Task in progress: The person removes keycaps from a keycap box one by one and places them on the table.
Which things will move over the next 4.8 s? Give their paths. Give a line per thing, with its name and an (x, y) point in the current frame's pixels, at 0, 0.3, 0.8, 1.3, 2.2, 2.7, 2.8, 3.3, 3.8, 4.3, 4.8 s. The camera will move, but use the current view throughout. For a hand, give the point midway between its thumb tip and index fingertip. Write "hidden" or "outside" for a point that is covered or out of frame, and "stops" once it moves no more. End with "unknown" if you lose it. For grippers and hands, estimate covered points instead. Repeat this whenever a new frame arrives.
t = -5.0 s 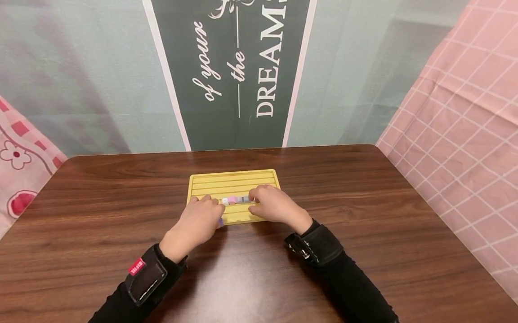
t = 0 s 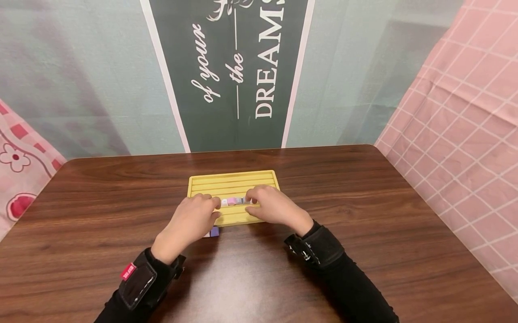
left hand: (221, 217) (222, 213) (226, 206) (230, 204) (227, 203) stops
right hand: (251, 207) (253, 205) (256, 201) (259, 198) (263, 196) (266, 194) stops

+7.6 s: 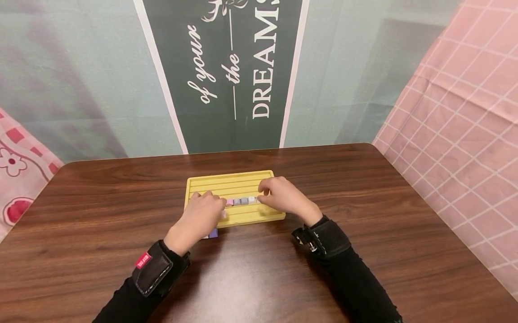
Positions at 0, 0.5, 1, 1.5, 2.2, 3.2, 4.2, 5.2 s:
white keycap: (223, 214) (225, 221) (225, 228) stops
left hand: (226, 216) (226, 223) (226, 231) (226, 235) (225, 236) (224, 234) (223, 234) (223, 228)
right hand: (263, 198) (261, 200) (258, 204) (253, 208) (249, 213) stops

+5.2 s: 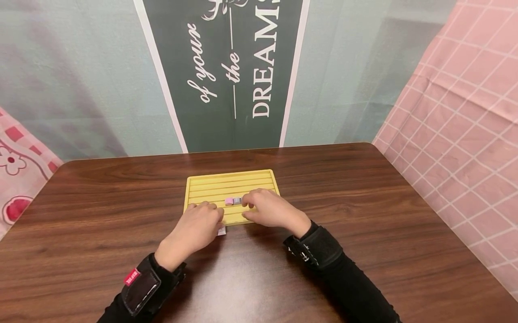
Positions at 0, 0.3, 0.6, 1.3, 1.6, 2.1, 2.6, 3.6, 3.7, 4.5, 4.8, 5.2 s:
left hand: (223, 227) (223, 224) (227, 218) (229, 207) (231, 206) (233, 204) (233, 203) (234, 202) (234, 202) (233, 202) (232, 204) (234, 212)
right hand: (248, 213) (248, 211) (250, 209) (255, 203) (257, 202) (260, 198) stops

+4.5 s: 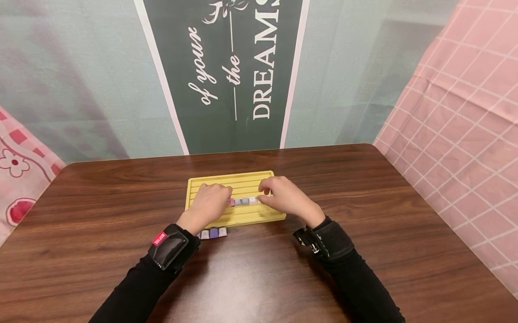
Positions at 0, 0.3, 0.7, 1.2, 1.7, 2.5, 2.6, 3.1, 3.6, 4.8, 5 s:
pink keycap: (232, 203) (232, 204) (233, 209) (233, 217) (234, 224) (234, 230) stops
left hand: (233, 203) (232, 205) (235, 213) (236, 219) (235, 224) (235, 231) stops
right hand: (263, 198) (263, 199) (261, 199) (260, 201) (259, 203) (256, 207) stops

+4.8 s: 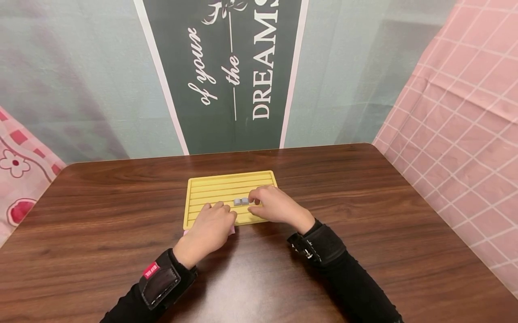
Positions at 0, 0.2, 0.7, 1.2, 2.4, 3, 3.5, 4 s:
left hand: (233, 229) (234, 230) (231, 225) (228, 220) (219, 213) (214, 210) (208, 207) (202, 205)

